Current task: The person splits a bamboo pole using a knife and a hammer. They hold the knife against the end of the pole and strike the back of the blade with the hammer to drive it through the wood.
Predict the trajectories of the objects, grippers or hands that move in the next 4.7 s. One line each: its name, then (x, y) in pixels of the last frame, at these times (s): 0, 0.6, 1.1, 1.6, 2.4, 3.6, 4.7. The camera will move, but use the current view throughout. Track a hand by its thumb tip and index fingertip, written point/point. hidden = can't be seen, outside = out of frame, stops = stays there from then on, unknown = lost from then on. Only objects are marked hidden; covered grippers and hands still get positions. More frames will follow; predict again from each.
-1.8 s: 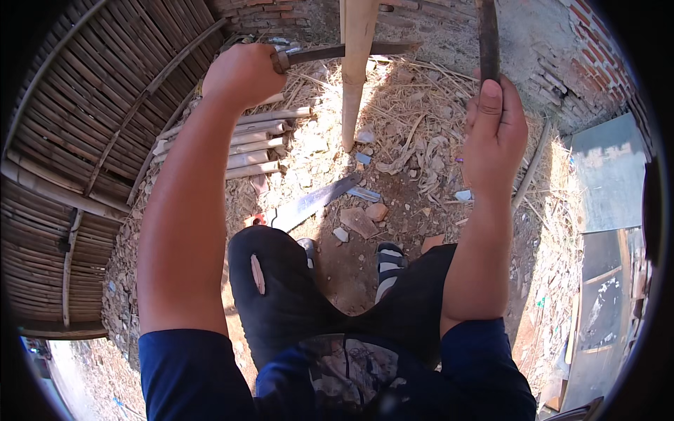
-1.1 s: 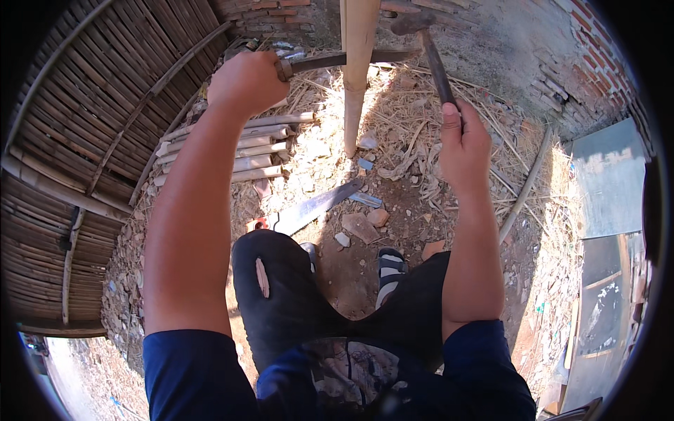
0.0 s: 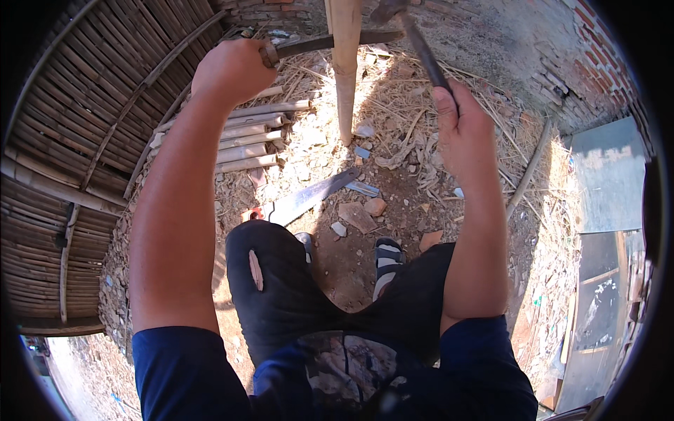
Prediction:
long knife: (313, 44) (312, 45) (319, 40) (325, 41) (319, 44) (350, 32) (389, 40)
hammer with dark wooden handle: (423, 51) (426, 44) (490, 33) (492, 40) (500, 40) (481, 61) (445, 56)
thick pale bamboo pole: (344, 63) (345, 60) (349, 61) (356, 63) (350, 64) (376, 54) (409, 59)
left hand: (267, 69)/(257, 63) (267, 67)/(257, 62) (271, 64)/(265, 56) (278, 61)/(270, 56) (274, 65)/(264, 60) (299, 50)/(286, 46) (346, 55)/(328, 41)
right hand: (434, 91)/(438, 91) (447, 88)/(444, 86) (490, 77)/(472, 75) (466, 79)/(459, 79) (472, 79)/(461, 78) (486, 99)/(466, 101) (451, 105)/(449, 102)

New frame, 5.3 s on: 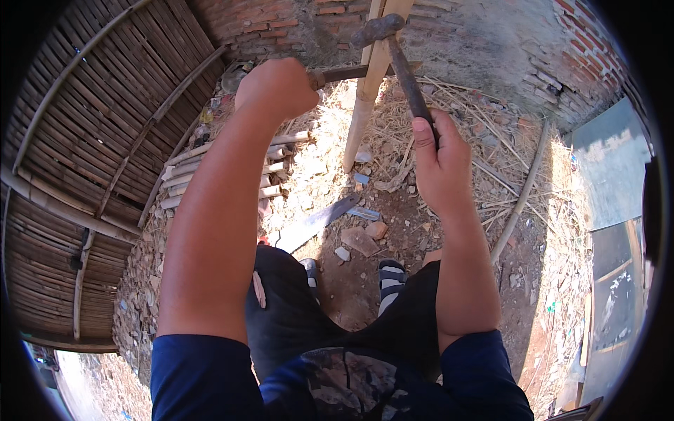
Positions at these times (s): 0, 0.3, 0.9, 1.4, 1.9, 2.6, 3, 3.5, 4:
long knife: (348, 73) (346, 74) (343, 76) (338, 78) (340, 80) (332, 81) (330, 83) stops
hammer with dark wooden handle: (405, 74) (387, 92) (430, 65) (447, 61) (452, 67) (376, 83) (369, 94) (387, 74) (428, 61)
thick pale bamboo pole: (369, 86) (368, 89) (363, 90) (359, 92) (360, 93) (354, 94) (352, 96) stops
left hand: (302, 94)/(293, 87) (305, 94)/(296, 87) (298, 102)/(291, 95) (293, 105)/(286, 99) (293, 106)/(286, 101) (287, 110)/(280, 105) (285, 111)/(279, 105) stops
right hand: (416, 119)/(421, 119) (404, 128)/(408, 127) (426, 118)/(426, 116) (441, 117)/(434, 109) (429, 123)/(421, 117) (395, 128)/(398, 128) (388, 134)/(394, 131) (398, 123)/(404, 121) (414, 116)/(418, 111)

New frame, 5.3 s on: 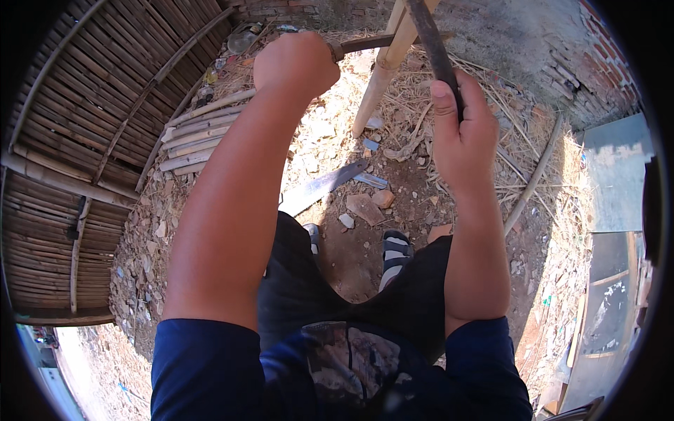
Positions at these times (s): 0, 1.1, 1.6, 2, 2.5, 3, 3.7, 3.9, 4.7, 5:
long knife: (369, 43) (358, 39) (350, 39) (352, 39) (356, 37) (350, 39) (340, 39) (344, 39) (355, 42) (352, 42)
hammer with dark wooden handle: (430, 34) (403, 60) (389, 58) (399, 56) (411, 39) (435, 33) (386, 63) (445, 26) (401, 47) (386, 61)
thick pale bamboo pole: (386, 60) (379, 56) (372, 56) (373, 56) (374, 56) (367, 56) (365, 55) (361, 54) (371, 57) (368, 59)
left hand: (315, 67)/(308, 63) (311, 64)/(305, 59) (309, 65)/(298, 58) (311, 65)/(300, 59) (310, 62)/(303, 56) (308, 60)/(296, 58) (306, 66)/(296, 58) (300, 69)/(291, 63) (311, 68)/(304, 65) (311, 70)/(304, 68)
right hand: (432, 82)/(440, 76) (413, 98)/(416, 100) (412, 97)/(420, 96) (419, 91)/(425, 97) (423, 88)/(428, 89) (428, 89)/(431, 84) (405, 95)/(418, 94) (431, 78)/(435, 76) (413, 90)/(423, 90) (402, 96)/(411, 100)

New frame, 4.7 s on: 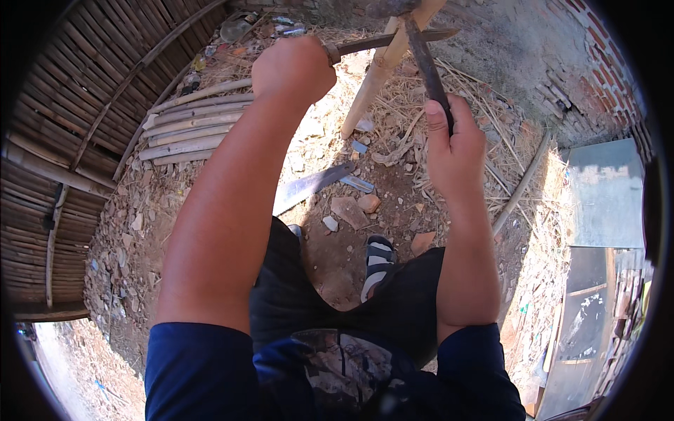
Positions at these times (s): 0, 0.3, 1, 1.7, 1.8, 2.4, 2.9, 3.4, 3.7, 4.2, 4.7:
long knife: (370, 42) (366, 42) (362, 41) (355, 46) (361, 43) (359, 40) (357, 44) (363, 48) (362, 46) (370, 44) (354, 43)
hammer with dark wooden handle: (423, 57) (404, 68) (492, 39) (389, 71) (416, 52) (463, 50) (393, 74) (400, 75) (455, 56) (442, 57) (401, 74)
right hand: (432, 103)/(437, 104) (418, 107)/(423, 111) (468, 91)/(465, 90) (400, 114)/(412, 111) (419, 106)/(428, 101) (431, 105)/(437, 103) (409, 111)/(418, 107) (414, 112)/(422, 108) (428, 112)/(435, 101) (433, 110)/(437, 107) (420, 110)/(427, 114)

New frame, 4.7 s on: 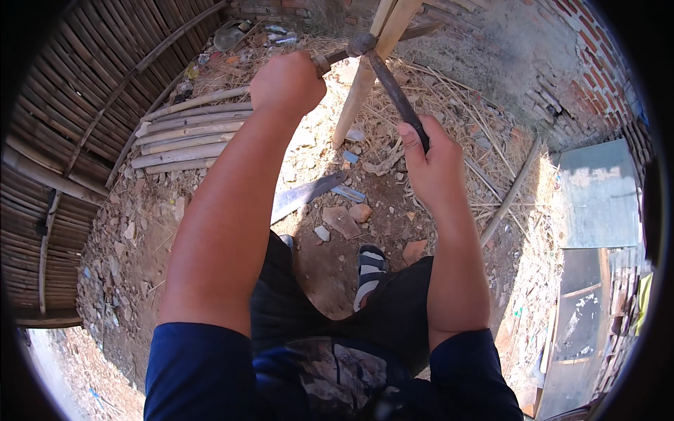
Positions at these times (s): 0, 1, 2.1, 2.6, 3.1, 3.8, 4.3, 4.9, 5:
long knife: (345, 54) (348, 52) (363, 64) (365, 57) (343, 55) (356, 55) (349, 52) (339, 50) (344, 48)
hammer with dark wooden handle: (392, 85) (417, 75) (529, 69) (525, 74) (541, 66) (460, 65) (462, 56) (502, 25) (446, 54)
thick pale bamboo pole: (365, 69) (366, 66) (384, 69) (384, 66) (364, 58) (376, 54) (369, 50) (360, 50) (364, 48)
left hand: (309, 78)/(305, 71) (309, 84)/(295, 78) (315, 85)/(303, 77) (317, 82)/(303, 76) (301, 84)/(286, 74) (317, 86)/(298, 74) (313, 80)/(290, 79) stops
right hand: (411, 122)/(417, 125) (432, 121)/(433, 132) (517, 118)/(499, 131) (499, 118)/(487, 134) (518, 111)/(501, 122) (472, 100)/(479, 121) (471, 90)/(477, 113) (492, 70)/(488, 91) (468, 81)/(474, 102)

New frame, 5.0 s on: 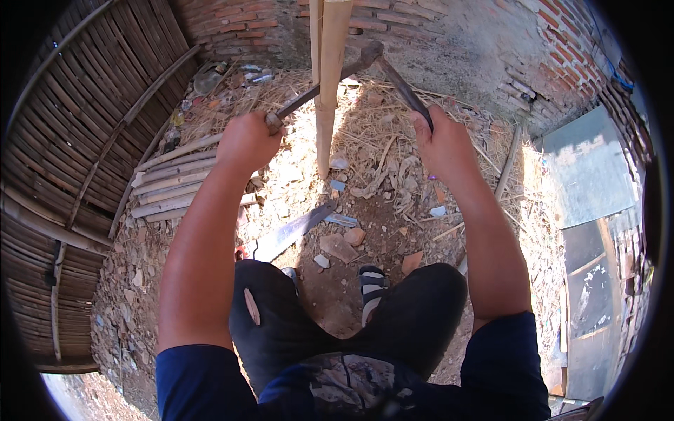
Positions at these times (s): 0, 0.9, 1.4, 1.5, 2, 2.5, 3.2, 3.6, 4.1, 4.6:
long knife: (310, 94) (316, 95) (323, 98) (324, 99) (309, 100) (301, 96) stops
hammer with dark wooden handle: (399, 83) (404, 76) (408, 87) (429, 56) (477, 29) (435, 44) (391, 84) (376, 76) (386, 68) (397, 48)
thick pale bamboo pole: (327, 89) (332, 90) (342, 93) (342, 95) (328, 93) (319, 91) stops
left hand: (282, 131)/(262, 131) (283, 135)/(271, 131) (291, 133)/(275, 128) (289, 134)/(274, 128) (274, 138)/(265, 132) (271, 131)/(257, 129) (270, 130)/(257, 125) (268, 131)/(259, 124) (269, 133)/(260, 126) (263, 130)/(259, 124)
right hand: (422, 105)/(433, 121) (424, 96)/(433, 114) (425, 111)/(431, 132) (437, 100)/(440, 121) (461, 81)/(455, 106) (431, 99)/(432, 121) (409, 108)/(421, 128) (393, 103)/(411, 123) (406, 88)/(421, 110) (415, 78)/(425, 101)

